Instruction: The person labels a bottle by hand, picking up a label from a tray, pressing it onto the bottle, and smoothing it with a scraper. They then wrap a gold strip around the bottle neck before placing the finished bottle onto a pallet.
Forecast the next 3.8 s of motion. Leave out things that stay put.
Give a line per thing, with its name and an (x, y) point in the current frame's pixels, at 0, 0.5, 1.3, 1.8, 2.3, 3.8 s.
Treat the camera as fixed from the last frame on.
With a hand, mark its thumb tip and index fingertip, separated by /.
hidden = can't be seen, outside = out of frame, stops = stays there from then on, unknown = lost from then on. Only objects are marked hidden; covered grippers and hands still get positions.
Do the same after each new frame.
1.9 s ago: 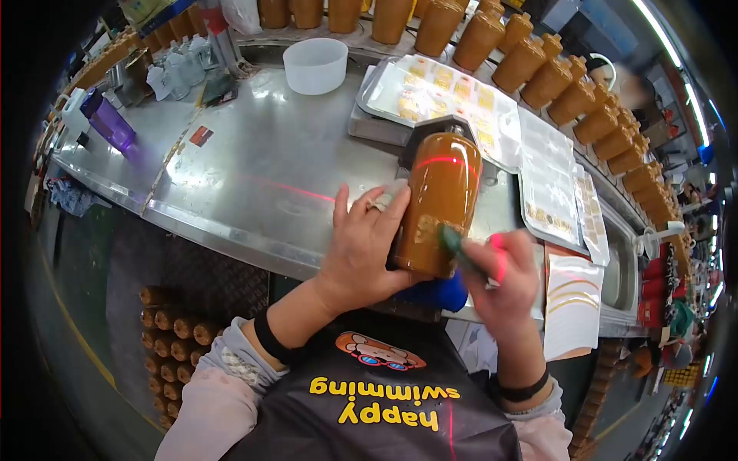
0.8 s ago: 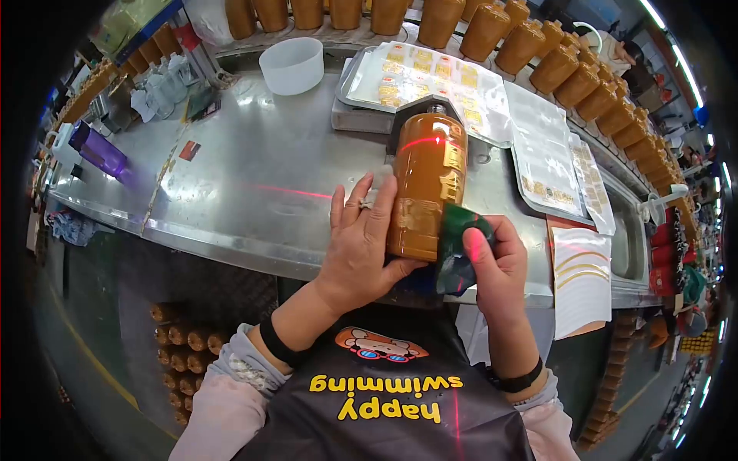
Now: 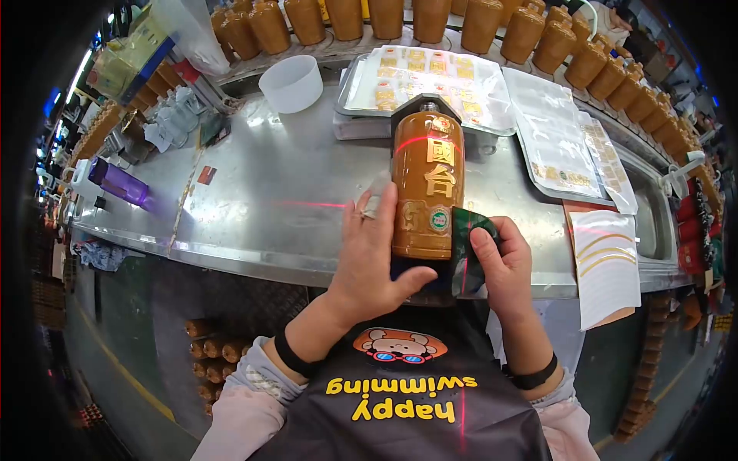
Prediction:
dark green plastic scraper: (469, 248) (481, 245) (497, 239) (478, 241) (497, 263) hidden
thin gold decal strip: (607, 258) (607, 258) (607, 258) (607, 258) (607, 258) (592, 266)
left hand: (427, 259)/(385, 183) (410, 228)/(394, 177) (410, 221)/(393, 178) (416, 220)/(398, 175) (417, 249)/(403, 194) (407, 253)/(380, 197)
right hand: (474, 230)/(473, 230) (489, 227)/(486, 221) (504, 229)/(504, 219) (480, 249)/(489, 231) (485, 273)/(497, 253) (601, 275)/(605, 273)

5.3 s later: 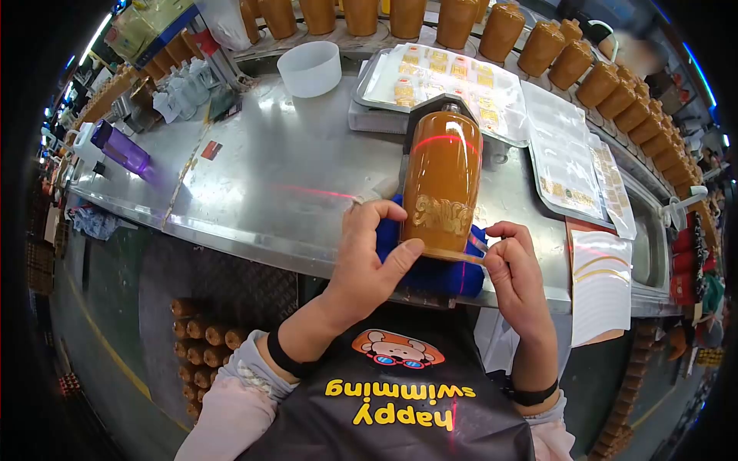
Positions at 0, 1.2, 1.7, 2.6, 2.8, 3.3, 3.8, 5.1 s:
thin gold decal strip: (452, 255) (446, 245) (430, 244) (476, 254) (487, 259) (477, 258) (489, 261) (490, 263)
left hand: (412, 242)/(394, 215) (432, 240)/(400, 182) (398, 234)/(387, 198) (430, 279)/(443, 281) (443, 262)/(462, 254) (412, 275)/(424, 281) (440, 264)/(464, 256) (423, 275)/(441, 281)
right hand: (488, 257)/(491, 263) (449, 250)/(470, 246) (447, 250)/(468, 245) (492, 247)/(495, 242) (477, 268)/(485, 251) (492, 272)/(498, 269) (489, 278)/(497, 272) (506, 273)/(515, 276)

